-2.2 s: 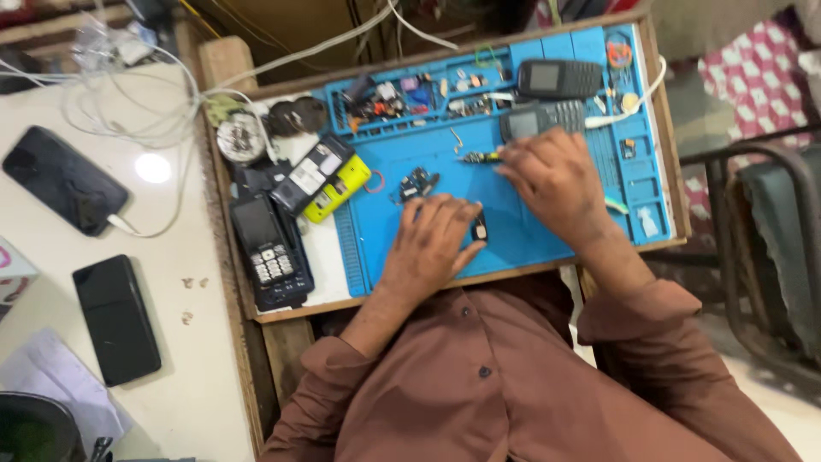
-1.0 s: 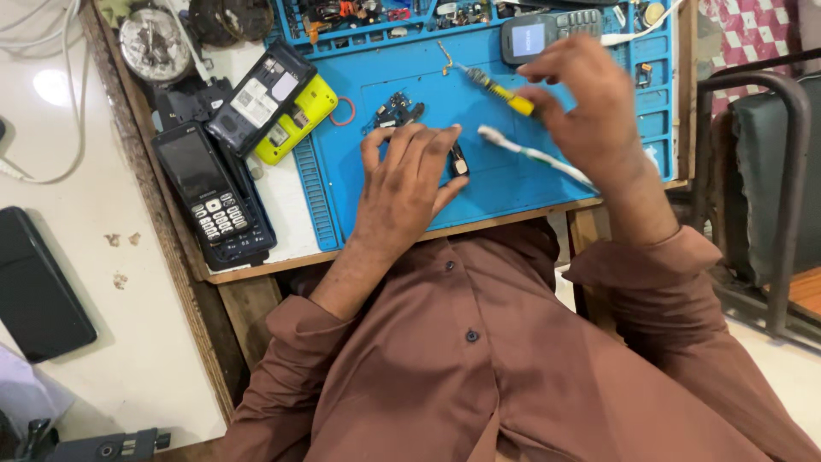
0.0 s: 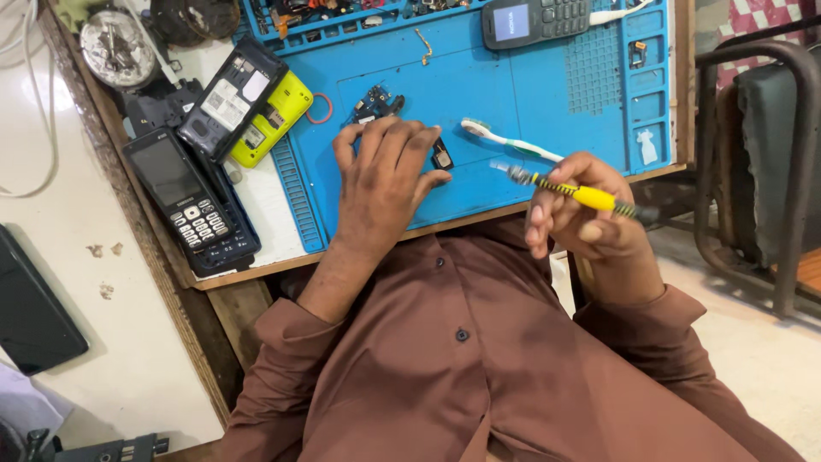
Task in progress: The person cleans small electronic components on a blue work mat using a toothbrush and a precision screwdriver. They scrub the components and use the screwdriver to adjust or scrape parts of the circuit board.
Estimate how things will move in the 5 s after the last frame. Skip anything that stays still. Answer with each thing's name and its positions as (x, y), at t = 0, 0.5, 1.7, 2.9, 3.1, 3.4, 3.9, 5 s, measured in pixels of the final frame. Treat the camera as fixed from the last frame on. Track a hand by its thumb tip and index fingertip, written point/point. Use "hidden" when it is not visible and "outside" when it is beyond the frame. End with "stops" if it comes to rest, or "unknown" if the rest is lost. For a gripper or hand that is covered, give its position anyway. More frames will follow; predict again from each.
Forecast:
yellow and black precision screwdriver: (584, 195) (529, 185) (497, 199) (500, 214) (498, 214) (505, 209) (506, 208) (515, 203)
left hand: (450, 180)/(434, 130) (449, 180)/(437, 130) (445, 178)/(437, 140) (447, 177)/(432, 166) (446, 176)/(433, 165) (446, 177)/(433, 162) (447, 176)/(433, 162) (449, 183)/(437, 122)
right hand: (590, 222)/(560, 181) (507, 178)/(505, 166) (481, 201)/(480, 186) (478, 208)/(475, 197) (478, 210)/(475, 195) (485, 208)/(481, 193) (488, 204)/(487, 196) (494, 200)/(488, 188)

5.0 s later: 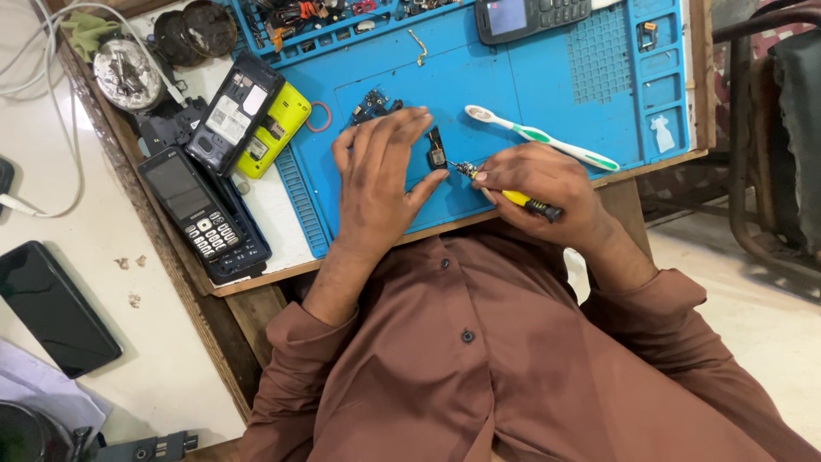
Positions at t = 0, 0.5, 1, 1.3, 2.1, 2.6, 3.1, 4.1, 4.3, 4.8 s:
yellow and black precision screwdriver: (512, 195) (513, 189) (516, 189) (518, 189) (518, 187) (567, 99) (546, 112) (558, 73) stops
white and green toothbrush: (541, 136) (541, 136) (541, 136) (541, 136) (541, 136) (541, 136) (541, 136) (510, 139) (511, 130) (499, 143)
left hand: (446, 178)/(427, 118) (443, 178)/(426, 116) (439, 173)/(425, 115) (441, 175)/(425, 114) (441, 170)/(433, 130) (436, 173)/(416, 112) (433, 173)/(413, 112) stops
right hand: (490, 193)/(483, 182) (492, 190)/(484, 175) (492, 191)/(484, 175) (495, 187)/(488, 173) (497, 187)/(489, 172) (543, 109)/(537, 82) (532, 127)/(515, 100) (481, 164)/(463, 155) (476, 148)/(450, 140) (460, 150)/(444, 149)

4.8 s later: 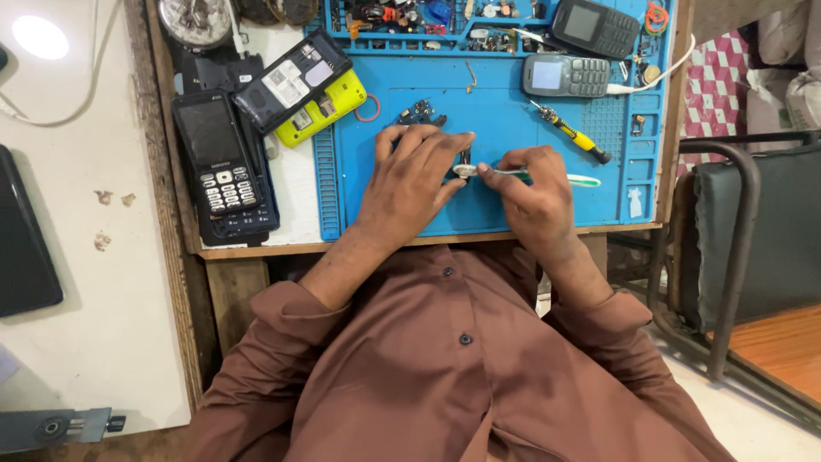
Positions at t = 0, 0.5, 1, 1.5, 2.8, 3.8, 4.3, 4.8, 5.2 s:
white and green toothbrush: (526, 175) (537, 170) (562, 181) (548, 177) (547, 163) (545, 161) (558, 156) stops
small black and silver speaker module: (464, 162) (464, 162) (468, 162) (470, 161) (479, 159) (479, 168) (477, 181) stops
left hand: (460, 187)/(470, 135) (460, 187)/(471, 136) (463, 185)/(472, 136) (463, 181)/(473, 137) (478, 194)/(482, 166) (482, 192)/(476, 176) (470, 176)/(455, 179) (437, 156)/(421, 116) (431, 139)/(422, 128)
right hand: (496, 171)/(486, 165) (501, 171)/(487, 167) (523, 183)/(509, 176) (516, 179)/(502, 171) (512, 161)/(504, 154) (513, 156)/(508, 152) (524, 149)/(522, 139) stops

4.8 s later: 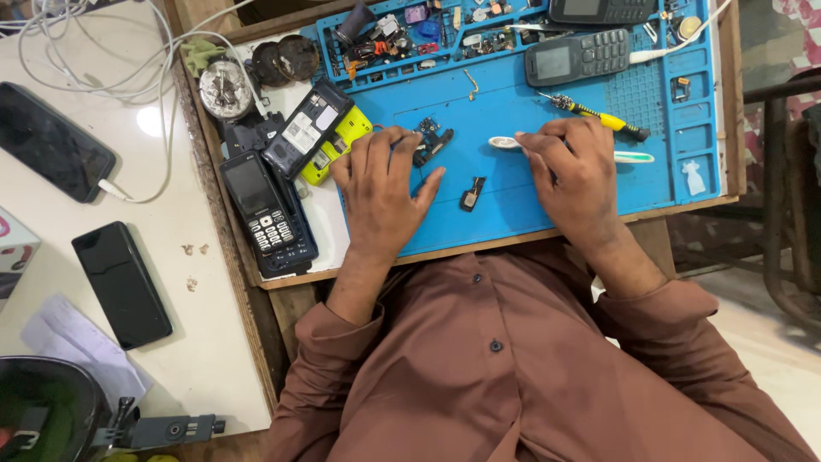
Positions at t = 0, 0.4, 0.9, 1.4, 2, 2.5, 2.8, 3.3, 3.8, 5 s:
white and green toothbrush: (571, 150) (571, 151) (566, 158) (531, 173) (543, 167) (544, 159) (543, 156) (541, 159) (545, 162) (538, 167)
black plastic phone frame piece: (434, 148) (430, 146) (454, 168) (456, 173) (463, 170) (455, 159) (449, 150) (452, 161) stops
left hand: (440, 172)/(416, 140) (428, 160)/(417, 151) (445, 170)/(440, 149) (446, 171)/(434, 139) (447, 176)/(452, 158) (454, 162)/(445, 145) (450, 169)/(441, 162) (463, 181)/(443, 143) (465, 182)/(446, 148) (465, 181)/(446, 150)
right hand: (527, 152)/(519, 138) (525, 152)/(520, 139) (529, 152)/(532, 148) (504, 173)/(488, 160) (514, 159)/(513, 146) (509, 153)/(508, 135) (519, 156)/(509, 135) (512, 156)/(502, 145) (513, 158)/(498, 155) (509, 162)/(495, 164)

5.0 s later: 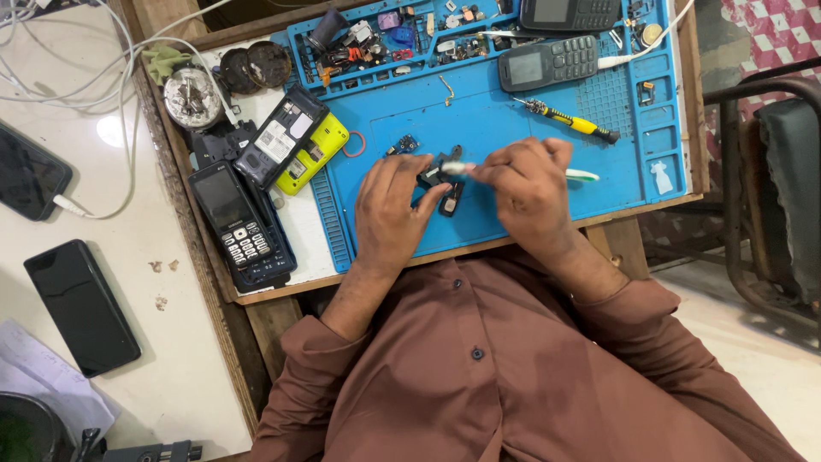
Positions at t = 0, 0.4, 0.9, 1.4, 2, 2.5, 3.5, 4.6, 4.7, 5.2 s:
white and green toothbrush: (520, 172) (513, 175) (524, 159) (511, 165) (519, 160) (515, 159) (519, 158) (526, 154) (510, 161) (516, 155)
black plastic phone frame piece: (439, 171) (439, 170) (437, 159) (436, 158) (436, 157) (434, 159) (437, 160) (436, 154) stops
left hand: (448, 188)/(428, 158) (447, 188)/(427, 158) (444, 177)/(427, 149) (445, 177)/(427, 149) (445, 176)/(429, 147) (446, 176)/(428, 144) (446, 176)/(432, 143) (444, 172)/(430, 137) stops
right hand: (491, 168)/(477, 171) (482, 175)/(472, 174) (492, 162)/(471, 154) (483, 166)/(465, 160) (490, 161)/(468, 152) (485, 164)/(463, 154) (489, 162)/(468, 148) (489, 154)/(475, 143) (484, 163)/(464, 155) (488, 157)/(472, 151)

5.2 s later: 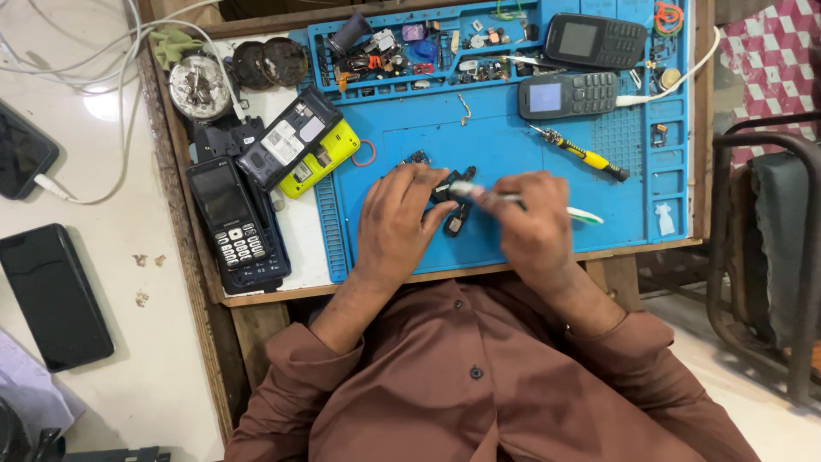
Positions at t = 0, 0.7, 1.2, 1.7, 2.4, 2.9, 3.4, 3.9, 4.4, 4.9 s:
right hand: (496, 200)/(483, 193) (494, 209)/(472, 200) (490, 206)/(471, 194) (480, 207)/(471, 192) (481, 204)/(470, 191) (487, 197)/(469, 183) (492, 197)/(472, 177) (478, 202)/(470, 182) (479, 194)/(476, 186) (489, 192)/(478, 182)

